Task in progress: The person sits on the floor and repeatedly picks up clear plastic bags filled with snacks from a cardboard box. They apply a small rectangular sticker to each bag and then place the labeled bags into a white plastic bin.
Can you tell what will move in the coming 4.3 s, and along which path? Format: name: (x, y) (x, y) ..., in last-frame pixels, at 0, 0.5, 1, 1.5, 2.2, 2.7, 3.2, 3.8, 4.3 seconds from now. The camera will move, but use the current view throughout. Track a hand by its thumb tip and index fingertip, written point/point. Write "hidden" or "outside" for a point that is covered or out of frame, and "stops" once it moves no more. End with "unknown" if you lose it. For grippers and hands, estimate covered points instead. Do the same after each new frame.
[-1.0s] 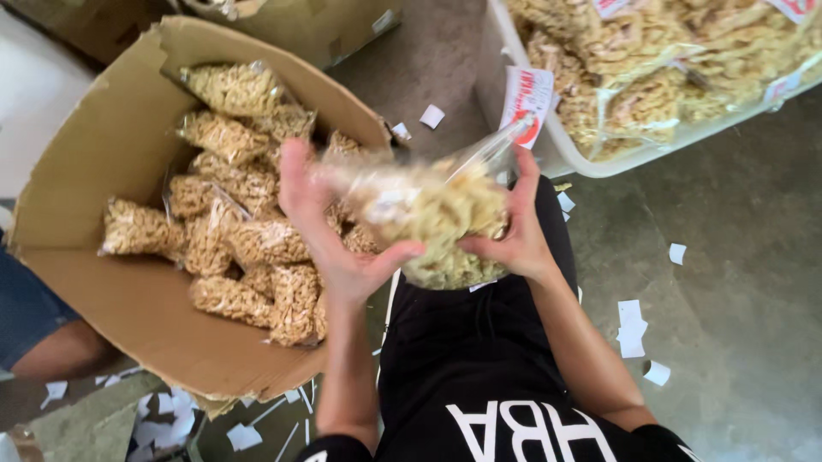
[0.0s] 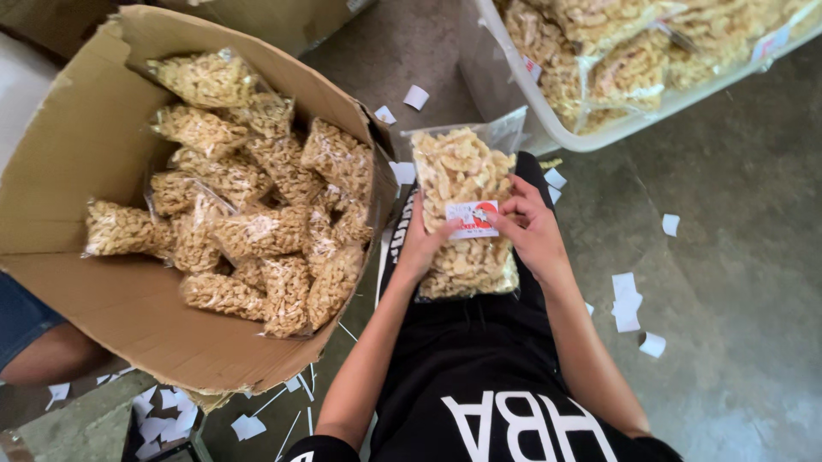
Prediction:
clear bag of snacks: (334, 285) (334, 285) (334, 285) (334, 285) (334, 285) (334, 285) (334, 285) (334, 285) (326, 254)
red and white sticker: hidden (460, 239) (460, 239) (460, 248) (469, 244) (479, 237) (481, 233) (459, 224) (445, 188)
right hand: (491, 216)/(495, 217) (518, 214)/(523, 206) (470, 247)/(484, 214) (477, 240)/(482, 234) (489, 243)/(491, 238) (497, 238)/(496, 236) (496, 229)/(500, 227) (575, 221)/(582, 201) (467, 213)/(465, 196)

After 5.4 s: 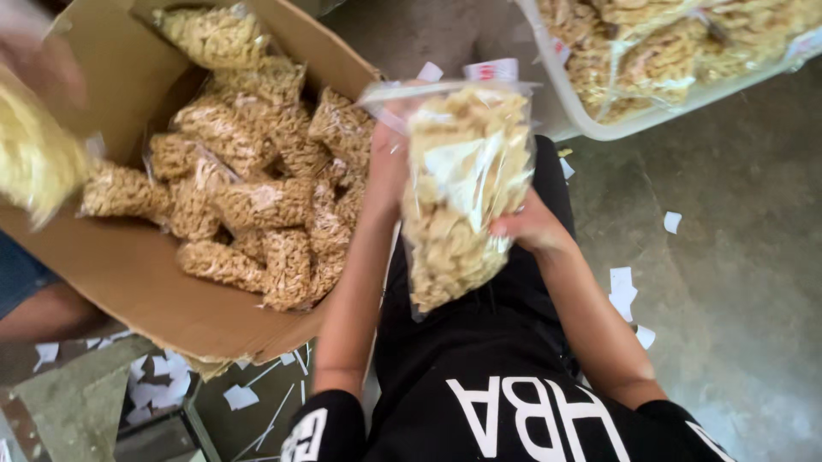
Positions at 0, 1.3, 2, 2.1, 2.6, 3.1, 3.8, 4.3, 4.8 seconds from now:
clear bag of snacks: (462, 193) (518, 174) (518, 196) (532, 201) hidden hidden hidden hidden hidden
red and white sticker: (492, 72) (663, 158) (519, 211) (550, 203) hidden hidden hidden hidden hidden
left hand: (405, 103)/(417, 84) (500, 205)/(474, 148) (499, 202)/(480, 169) (491, 193)/(484, 172) (488, 197)/(487, 182) (487, 204)/(485, 190) (527, 227)/(527, 220) (520, 225)/(515, 223) (515, 223)/(511, 220)
right hand: (494, 222)/(486, 140) (657, 191)/(671, 164) (531, 228)/(559, 203) (561, 218)/(565, 187) (692, 98)/(696, 92) (495, 219)/(500, 208) (536, 234)/(532, 232) (525, 233)/(527, 228) (521, 232)/(522, 227)

